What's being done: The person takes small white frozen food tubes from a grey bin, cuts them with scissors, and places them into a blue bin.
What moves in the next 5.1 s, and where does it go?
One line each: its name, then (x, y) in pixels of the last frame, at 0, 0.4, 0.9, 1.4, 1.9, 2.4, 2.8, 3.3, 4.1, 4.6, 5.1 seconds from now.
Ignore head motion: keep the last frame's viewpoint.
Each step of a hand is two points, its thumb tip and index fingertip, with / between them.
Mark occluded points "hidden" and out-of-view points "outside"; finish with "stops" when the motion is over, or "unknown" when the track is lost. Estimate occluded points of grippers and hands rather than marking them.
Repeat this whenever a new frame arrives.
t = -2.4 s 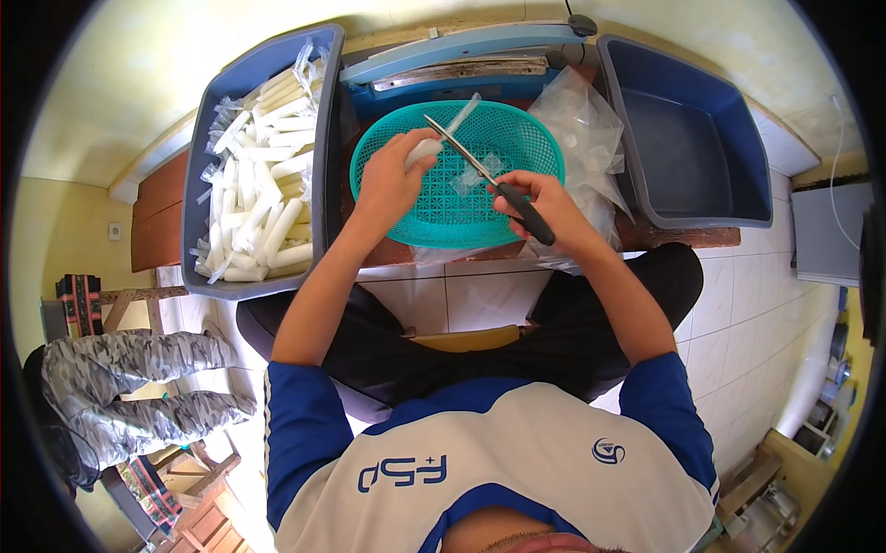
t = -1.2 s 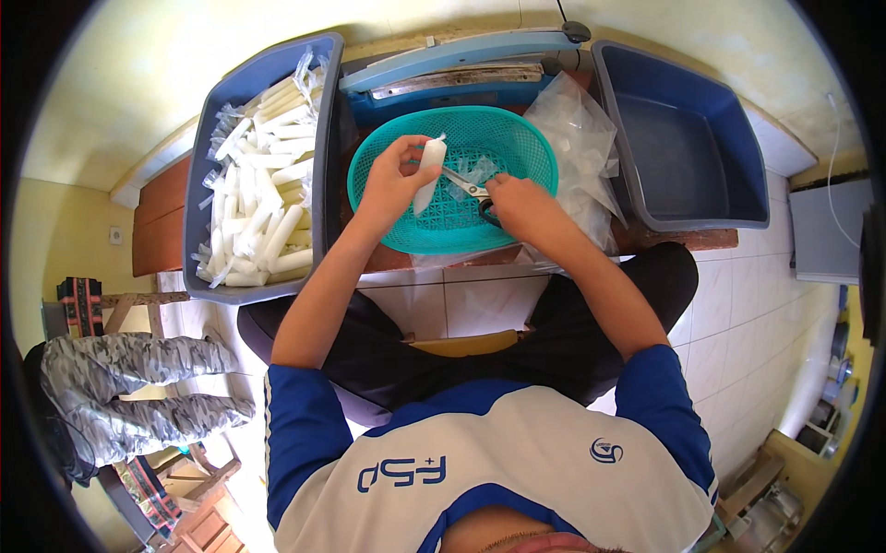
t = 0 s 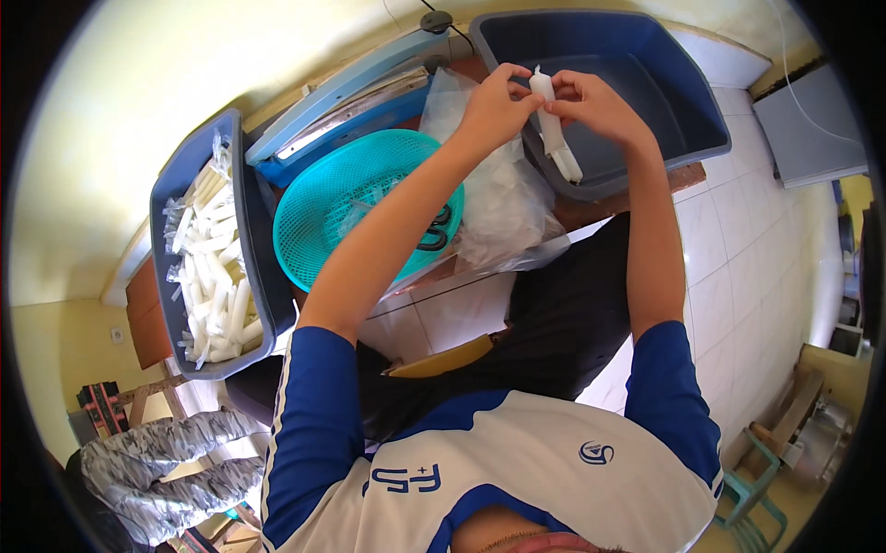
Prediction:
white frozen food tube: (547, 111) (584, 95) (595, 133) (587, 149) (583, 150) (584, 152) (585, 148) (587, 139) (587, 139) hidden hidden
left hand: (544, 100)/(532, 77) (579, 96)/(577, 87) (564, 119)/(568, 117) (555, 130)/(558, 127) (544, 134)/(547, 135) (540, 130)/(545, 133) (539, 120)/(538, 123) (554, 100)/(548, 96) (379, 193)/(377, 177) (356, 210)/(351, 196) (269, 263)/(269, 256)
right hand: (549, 108)/(548, 99) (583, 109)/(575, 94) (589, 129)/(586, 121) (592, 154)/(580, 126) (589, 150)/(565, 125) (584, 146)/(556, 127) (581, 142)/(557, 121) (568, 123)/(557, 106) (434, 155)/(440, 148) (388, 191)/(391, 185) (285, 246)/(278, 245)

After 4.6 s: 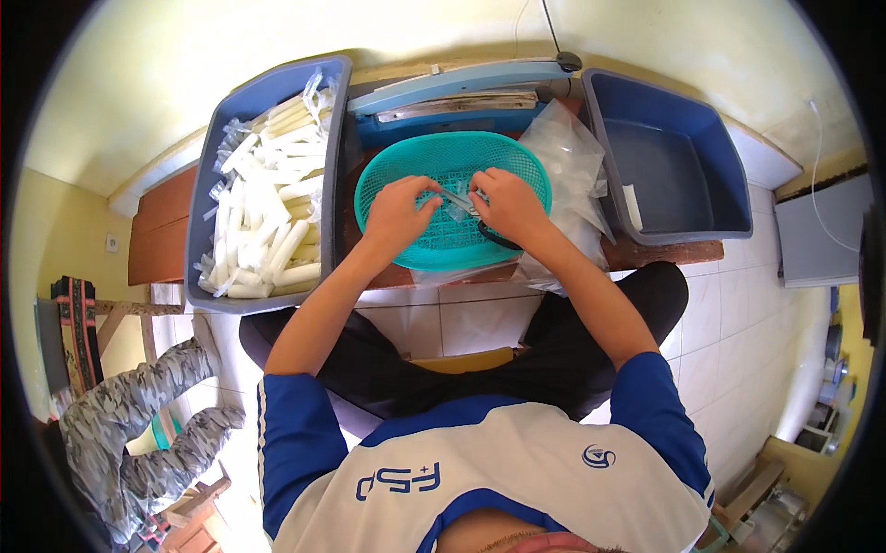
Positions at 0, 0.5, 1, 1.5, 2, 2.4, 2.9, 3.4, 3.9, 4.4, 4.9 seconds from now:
black-handled scissors: (473, 213) (473, 213) (473, 213) (473, 213) (473, 213) (473, 213) (470, 216) (479, 220) (492, 207) (483, 206) (477, 209)
white frozen food tube: hidden hidden (290, 240) (277, 232) (387, 198) (442, 210) (420, 209) (405, 188) (392, 171) (403, 177) (410, 184)
left hand: (436, 203)/(435, 189) (342, 220)/(341, 213) (289, 251)/(283, 236) (277, 252)/(270, 224) (398, 207)/(390, 176) (457, 218)/(447, 195) (440, 200)/(424, 186) (420, 176)/(408, 160) (410, 170)/(395, 151) (420, 178)/(410, 159) (426, 188)/(421, 168)
right hand: (472, 197)/(476, 193) (363, 210)/(357, 207) (310, 229)/(305, 228) (295, 216)/(291, 213) (400, 202)/(386, 182) (467, 217)/(473, 183) (482, 232)/(486, 207) (486, 238)/(482, 218) (504, 233)/(493, 220) (488, 224)/(480, 218) (480, 225)/(475, 223)

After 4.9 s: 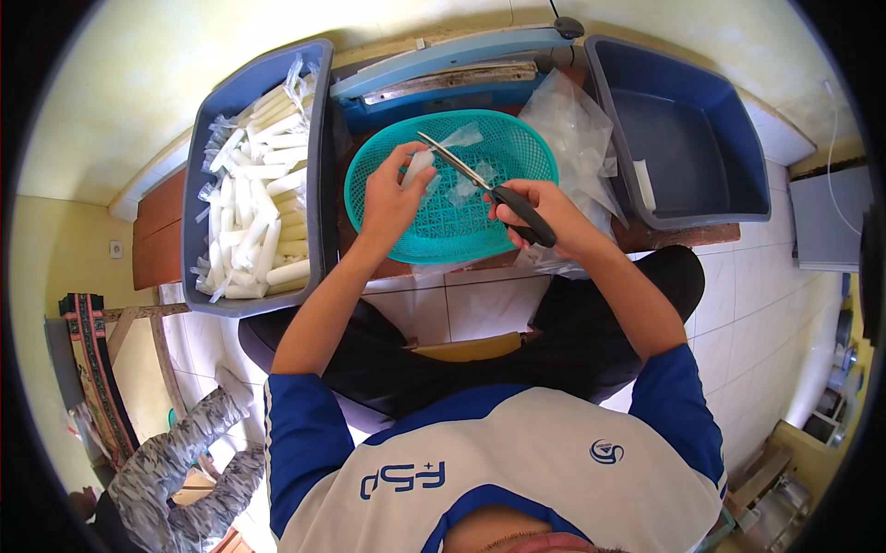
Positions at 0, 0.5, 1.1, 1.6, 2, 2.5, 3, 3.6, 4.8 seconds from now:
black-handled scissors: (490, 191) (486, 194) (485, 195) (484, 189) (482, 187) (481, 188) (480, 188) (480, 188) (470, 207)
left hand: (434, 171)/(427, 149) (430, 175)/(430, 158) (424, 173)/(426, 159) (417, 172)/(415, 159) (415, 171)/(414, 159) (420, 171)/(418, 159) (421, 174)/(422, 159) (420, 175)/(423, 160) (427, 173)/(421, 157)
right hand: (493, 209)/(489, 207) (486, 212)/(486, 208) (483, 208)/(486, 211) (482, 200)/(484, 206) (482, 201)/(485, 209) (480, 197)/(483, 206) (477, 198)/(482, 206) (478, 202)/(482, 206) (486, 213)/(484, 205)

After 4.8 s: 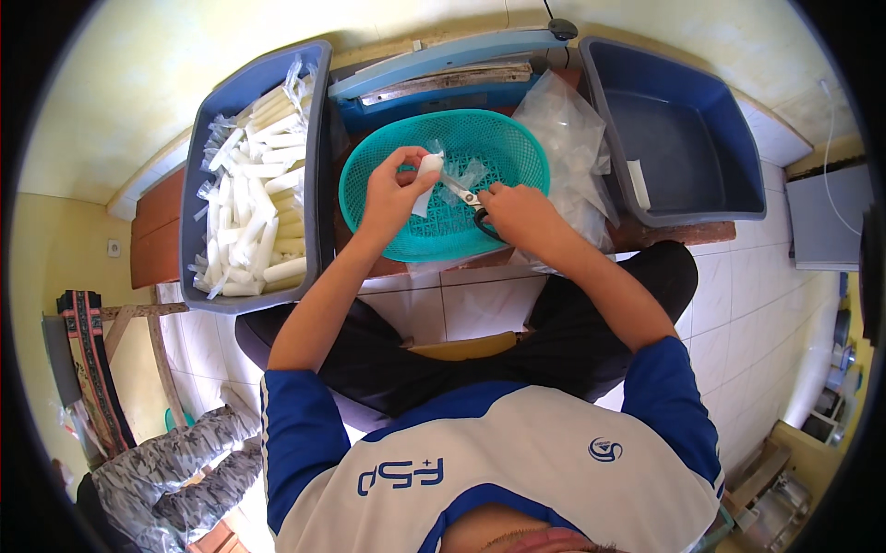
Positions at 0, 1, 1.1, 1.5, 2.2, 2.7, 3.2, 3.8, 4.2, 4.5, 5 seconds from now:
black-handled scissors: (476, 205) (481, 181) stops
white frozen food tube: (426, 181) (661, 171) (666, 177) (661, 177) (644, 184) (647, 189) (646, 188) stops
left hand: (436, 174)/(429, 157) (643, 158)/(660, 155) (655, 165)/(673, 167) (664, 172)/(676, 169) (617, 165)/(615, 168) (616, 168)/(614, 169) (613, 168)/(610, 169) (648, 144)/(642, 136) (565, 170)/(553, 171) (478, 192)/(473, 185) (316, 215)/(313, 208)
right hand: (492, 212)/(490, 203) (649, 126)/(628, 124) (652, 124)/(633, 122) (653, 143)/(647, 135) (643, 166)/(637, 155) (642, 170)/(634, 159) (645, 169)/(632, 158) (634, 155)/(634, 143) (613, 140)/(611, 127) (537, 157)/(534, 144) (347, 203)/(333, 200)

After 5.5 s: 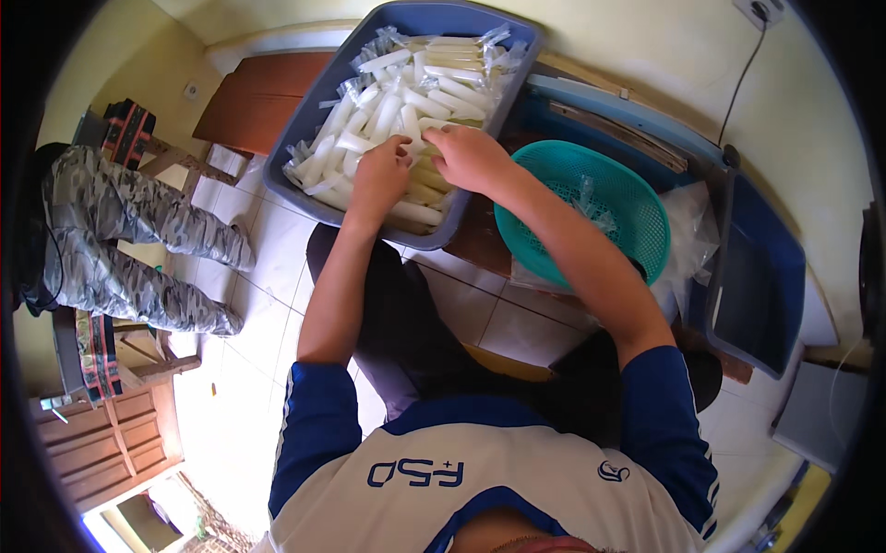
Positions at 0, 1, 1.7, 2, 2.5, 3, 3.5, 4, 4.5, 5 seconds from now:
black-handled scissors: (631, 265) (631, 265) (604, 249) (599, 248) (608, 252) (662, 238) (621, 252) (615, 247) (610, 239) (607, 240)
white frozen food tube: (433, 127) (468, 136) (564, 201) (545, 201) (542, 195) (530, 177) (536, 168) (549, 184) (553, 188) (556, 196)
left hand: (406, 158)/(409, 142) (441, 133)/(440, 131) (576, 189)/(563, 166) (560, 194)/(551, 166) (560, 186)/(552, 163) (548, 171)/(538, 146) (546, 178)/(545, 147) (553, 195)/(563, 168) (551, 200)/(569, 177) (546, 203)/(570, 185)
right hand: (437, 159)/(432, 144) (488, 161)/(475, 147) (609, 251)/(612, 234) (605, 273)/(607, 249) (615, 276)/(615, 251) (663, 279)/(639, 241) (617, 278)/(605, 261) (611, 261)/(599, 256) (610, 246)/(597, 253) (607, 244)/(597, 259)

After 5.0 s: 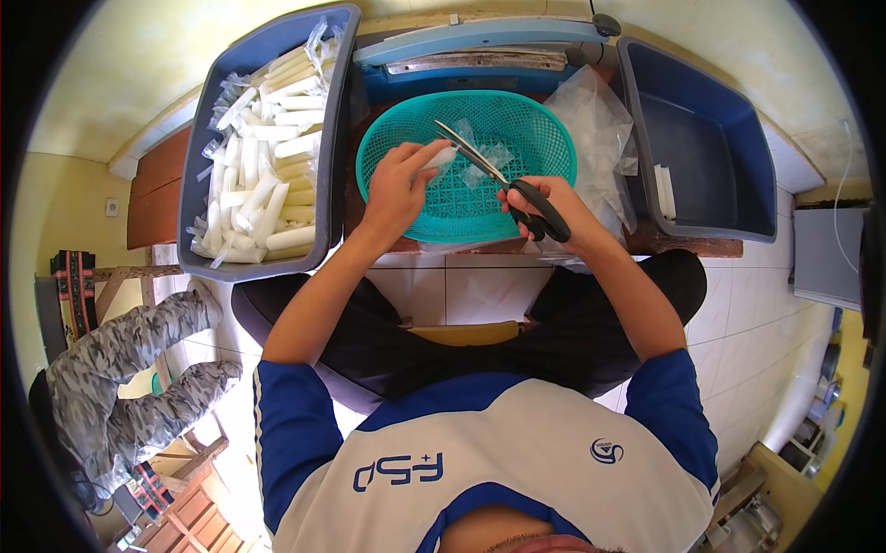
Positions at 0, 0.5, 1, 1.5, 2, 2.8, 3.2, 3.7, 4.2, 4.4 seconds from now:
black-handled scissors: (505, 184) (508, 187) (526, 180) (504, 186) (496, 180) (466, 167) stops
white frozen food tube: (438, 160) (438, 159) (431, 155) (425, 154) (426, 151) (654, 154) (680, 152) (679, 159) (671, 184) (672, 185)
left hand: (432, 171)/(446, 143) (431, 171)/(446, 146) (424, 168)/(438, 144) (433, 164)/(424, 142) (429, 147)/(430, 133) (668, 158)/(654, 134) (686, 147)/(677, 133) (667, 151)/(666, 146) (655, 156)/(652, 154) (656, 157)/(655, 156)
right hand: (505, 189)/(507, 205) (507, 194)/(510, 208) (520, 195)/(520, 201) (507, 205)/(517, 189) (501, 192)/(512, 181) (678, 134)/(672, 113) (694, 130)/(691, 122) (696, 171)/(691, 160) (682, 178)/(678, 155) (676, 182)/(667, 156)

